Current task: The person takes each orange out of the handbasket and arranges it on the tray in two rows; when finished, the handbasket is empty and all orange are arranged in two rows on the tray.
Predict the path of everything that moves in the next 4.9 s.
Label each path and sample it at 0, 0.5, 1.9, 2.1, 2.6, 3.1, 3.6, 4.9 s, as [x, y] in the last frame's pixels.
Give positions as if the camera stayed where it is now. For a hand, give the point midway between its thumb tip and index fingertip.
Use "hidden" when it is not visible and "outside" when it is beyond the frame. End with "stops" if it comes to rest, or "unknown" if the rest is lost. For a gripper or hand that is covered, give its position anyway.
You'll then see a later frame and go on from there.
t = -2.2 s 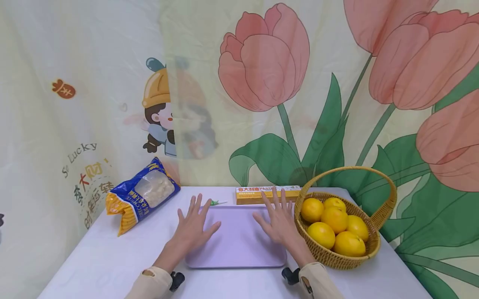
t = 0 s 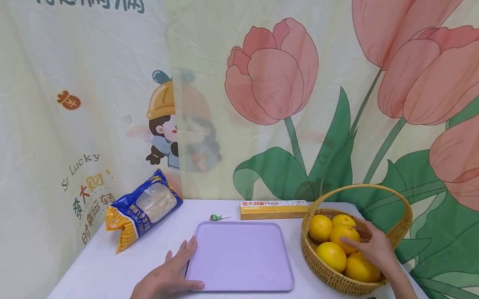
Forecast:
orange: [344, 238] [344, 238] [322, 237] [296, 237] [236, 231] [213, 230] [211, 227] [210, 224]
right hand: [348, 227] [344, 233] [321, 231] [295, 232] [236, 228] [210, 228] [207, 224] [208, 221]

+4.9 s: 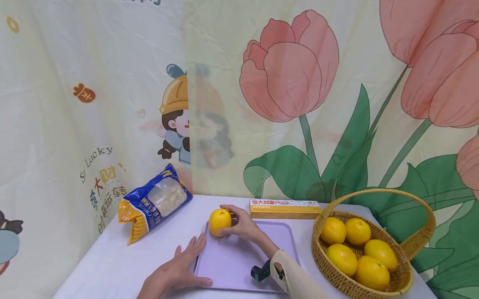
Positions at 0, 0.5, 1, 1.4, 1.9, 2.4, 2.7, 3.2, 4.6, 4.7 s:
right hand: [218, 219] [225, 215] [250, 209] [287, 225] [347, 219] [354, 214] [354, 219] [353, 228] [359, 221] [358, 222]

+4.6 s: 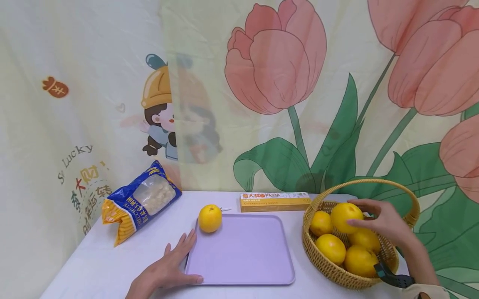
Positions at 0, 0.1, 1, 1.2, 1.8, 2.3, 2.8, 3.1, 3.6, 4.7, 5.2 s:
orange: [347, 218] [347, 220] [291, 234] [279, 230] [255, 224] [248, 222] [246, 220] stops
right hand: [348, 212] [347, 213] [292, 227] [279, 223] [254, 219] [247, 216] [245, 214] [243, 214] [242, 217] [259, 219] [295, 233]

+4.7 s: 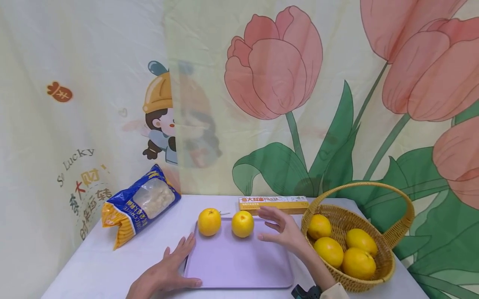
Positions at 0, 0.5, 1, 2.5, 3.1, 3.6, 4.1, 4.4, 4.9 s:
orange: [320, 227] [320, 227] [320, 227] [318, 228] [322, 224] [328, 227] [312, 237] [291, 235] [274, 226]
right hand: [258, 221] [293, 234] [326, 216] [316, 227] [319, 218] [327, 221] [310, 234] [290, 233] [273, 223]

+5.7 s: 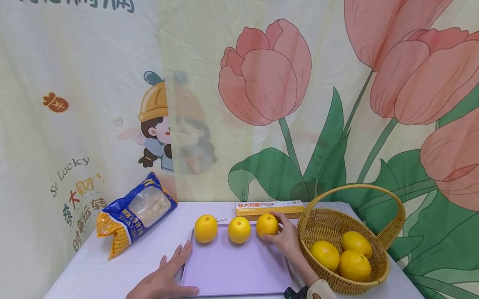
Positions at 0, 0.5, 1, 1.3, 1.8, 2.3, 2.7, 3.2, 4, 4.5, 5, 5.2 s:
orange: [324, 256] [324, 256] [324, 256] [324, 256] [324, 256] [324, 256] [324, 256] [319, 248] [316, 237] [315, 238] [316, 240] [317, 242]
right hand: [266, 225] [265, 225] [266, 225] [267, 224] [273, 234] [320, 253] [343, 263] [328, 246] [311, 226] [308, 234] [312, 238] [313, 240]

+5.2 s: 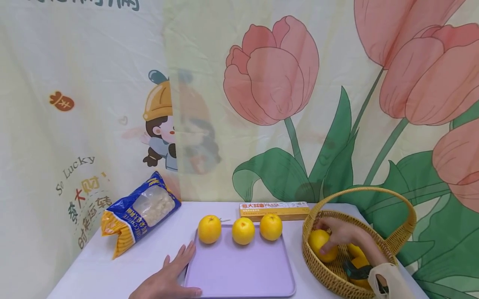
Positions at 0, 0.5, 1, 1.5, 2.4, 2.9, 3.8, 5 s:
orange: [323, 245] [326, 241] [326, 239] [299, 243] [236, 250] [217, 261] [208, 267] [208, 266]
right hand: [318, 243] [321, 239] [321, 236] [292, 239] [232, 248] [211, 260] [203, 264] [224, 261]

